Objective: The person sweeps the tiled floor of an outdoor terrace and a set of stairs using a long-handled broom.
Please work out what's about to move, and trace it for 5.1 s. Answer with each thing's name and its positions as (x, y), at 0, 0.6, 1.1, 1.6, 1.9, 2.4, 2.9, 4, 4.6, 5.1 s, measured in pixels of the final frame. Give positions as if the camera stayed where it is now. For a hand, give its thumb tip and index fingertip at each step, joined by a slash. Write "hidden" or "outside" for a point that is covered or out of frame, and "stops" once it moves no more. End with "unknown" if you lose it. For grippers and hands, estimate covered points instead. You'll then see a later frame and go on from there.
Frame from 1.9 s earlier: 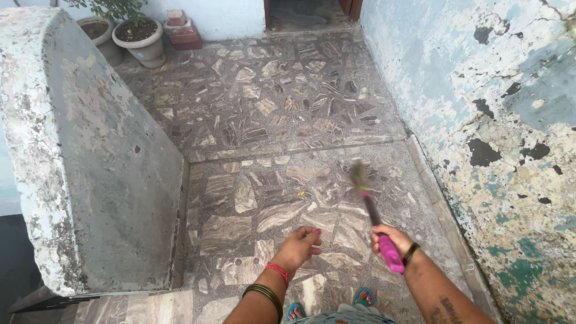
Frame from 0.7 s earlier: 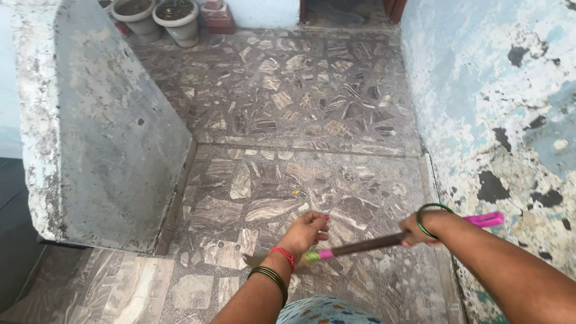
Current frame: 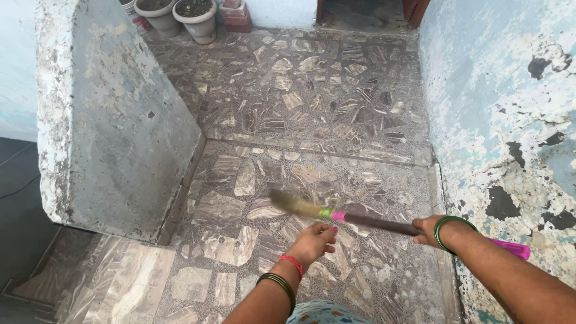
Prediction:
grass broom with pink and brown handle: (378, 223) (372, 209) (324, 256) (323, 195) (274, 229) (163, 291) (164, 259) (136, 262) (185, 255) (192, 253)
left hand: (335, 229)/(334, 232) (332, 231)/(330, 233) (319, 224)/(316, 228) (288, 226)/(289, 228) (246, 232)/(251, 234) (141, 301)/(149, 297) (146, 279)/(156, 278) (155, 276)/(163, 275) (167, 265)/(174, 265) (164, 271)/(171, 269)
right hand: (414, 241)/(415, 230) (401, 227)/(404, 217) (358, 255)/(351, 245) (360, 211)/(357, 198) (304, 226)/(299, 214) (192, 285)/(189, 271) (184, 254)/(197, 256) (160, 259)/(170, 257) (214, 251)/(216, 246) (210, 260)/(219, 254)

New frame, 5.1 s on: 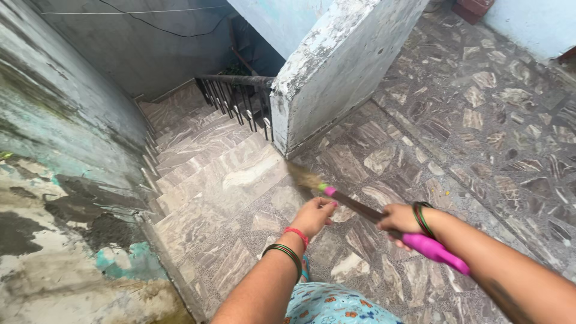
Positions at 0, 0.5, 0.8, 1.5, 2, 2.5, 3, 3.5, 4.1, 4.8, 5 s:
grass broom with pink and brown handle: (360, 208) (326, 208) (306, 212) (293, 179) (259, 167) (286, 170) (291, 188) (304, 224) (275, 179) (331, 262) (320, 246)
left hand: (334, 205)/(332, 206) (322, 184)/(319, 184) (287, 189)/(288, 191) (268, 181)/(270, 180) (261, 192)/(262, 190) (270, 173)/(273, 172) (277, 188)/(279, 188) (297, 217)/(288, 219) (296, 238)/(292, 236) (311, 230)/(307, 229) (304, 246)/(302, 242)
right hand: (378, 227)/(379, 226) (372, 217)/(353, 203) (350, 191)/(337, 190) (326, 156)/(314, 151) (288, 166)/(289, 157) (317, 152)/(311, 145) (314, 165)/(303, 158) (320, 190)/(305, 184) (298, 153)/(286, 142) (338, 224)/(322, 218) (331, 226)/(317, 216)

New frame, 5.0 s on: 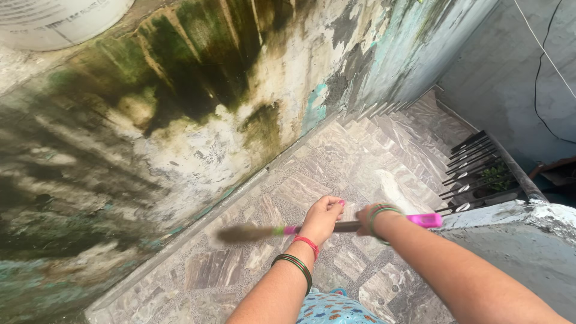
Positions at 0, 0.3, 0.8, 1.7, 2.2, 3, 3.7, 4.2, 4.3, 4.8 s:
grass broom with pink and brown handle: (335, 228) (383, 189) (398, 202) (391, 151) (404, 131) (456, 171) (452, 212) (407, 254) (398, 245) (397, 282)
left hand: (343, 203)/(344, 203) (353, 200)/(353, 203) (382, 191)/(379, 193) (375, 132)/(370, 129) (379, 128)/(374, 124) (410, 142)/(404, 146) (406, 150)/(400, 153) (388, 192)/(383, 191) (386, 194)/(381, 194) (405, 230)/(400, 227)
right hand: (359, 238)/(364, 223) (410, 208)/(422, 198) (438, 222)/(443, 208) (433, 170)/(434, 163) (415, 154)/(425, 155) (468, 195)/(479, 199) (455, 241)/(472, 251) (398, 281)/(403, 286) (384, 273)/(398, 279) (392, 323)/(400, 322)

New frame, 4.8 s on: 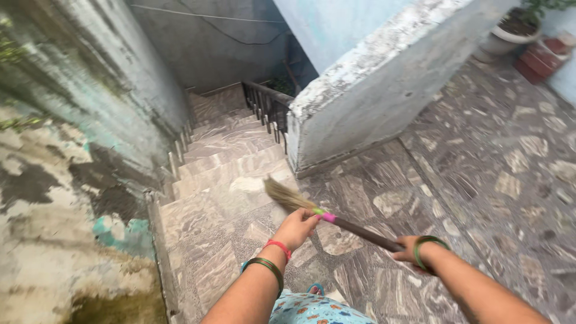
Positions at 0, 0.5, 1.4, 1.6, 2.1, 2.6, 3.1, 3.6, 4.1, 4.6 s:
grass broom with pink and brown handle: (362, 232) (415, 250) (381, 235) (382, 234) (373, 217) (386, 201) (391, 184) (386, 186) (390, 181) (384, 179)
left hand: (319, 217)/(316, 215) (362, 230)/(354, 227) (351, 202)/(347, 202) (343, 193)/(339, 193) (354, 201)/(350, 203) (358, 189)/(354, 190) (365, 185)/(361, 187) (356, 179)/(352, 183) (350, 178)/(346, 181) (346, 177)/(343, 181)
right hand: (393, 257)/(394, 245) (446, 287)/(452, 278) (392, 272)/(399, 274) (382, 266)/(387, 270) (367, 244)/(377, 243) (383, 232)/(396, 227) (386, 207)/(391, 207) (378, 209)/(384, 208) (377, 204)/(384, 203) (374, 202)/(379, 202)

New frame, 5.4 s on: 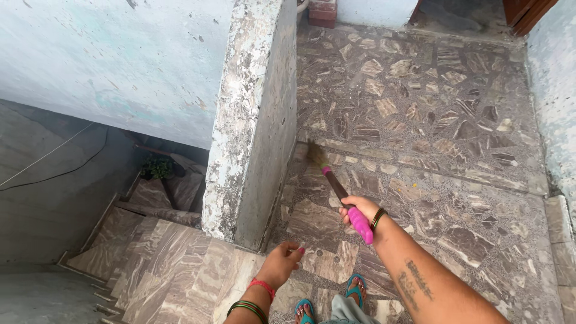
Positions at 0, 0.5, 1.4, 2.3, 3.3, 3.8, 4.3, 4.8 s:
grass broom with pink and brown handle: (337, 187) (331, 192) (367, 233) (413, 297) outside (427, 287) (364, 272) outside
left hand: (302, 250)/(298, 248) (301, 252)/(296, 251) (322, 258)/(317, 255) (364, 280)/(362, 279) (409, 306)/(402, 301) (359, 287)/(355, 284) (325, 270)/(323, 266) (370, 295)/(367, 291)
right hand: (342, 201)/(341, 204) (341, 211)/(342, 211) (370, 266)/(374, 265) (396, 308)/(394, 310) outside (403, 294)/(401, 296) (347, 270)/(350, 269) outside

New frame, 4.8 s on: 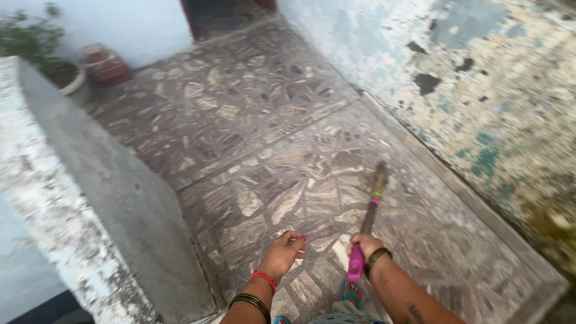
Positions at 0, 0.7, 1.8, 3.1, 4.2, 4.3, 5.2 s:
grass broom with pink and brown handle: (369, 219) (386, 234) (381, 175) (385, 120) (353, 136) (354, 136) (314, 172)
left hand: (303, 238)/(303, 239) (336, 226)/(335, 226) (376, 186)/(371, 191) (360, 125)/(358, 132) (357, 129)/(352, 138) (356, 128)/(352, 135) (283, 183)/(284, 188)
right hand: (352, 239)/(352, 240) (369, 246)/(371, 247) (386, 196)/(388, 198) (389, 135)/(388, 138) (370, 150)/(365, 148) (375, 149)/(368, 148) (326, 193)/(326, 184)

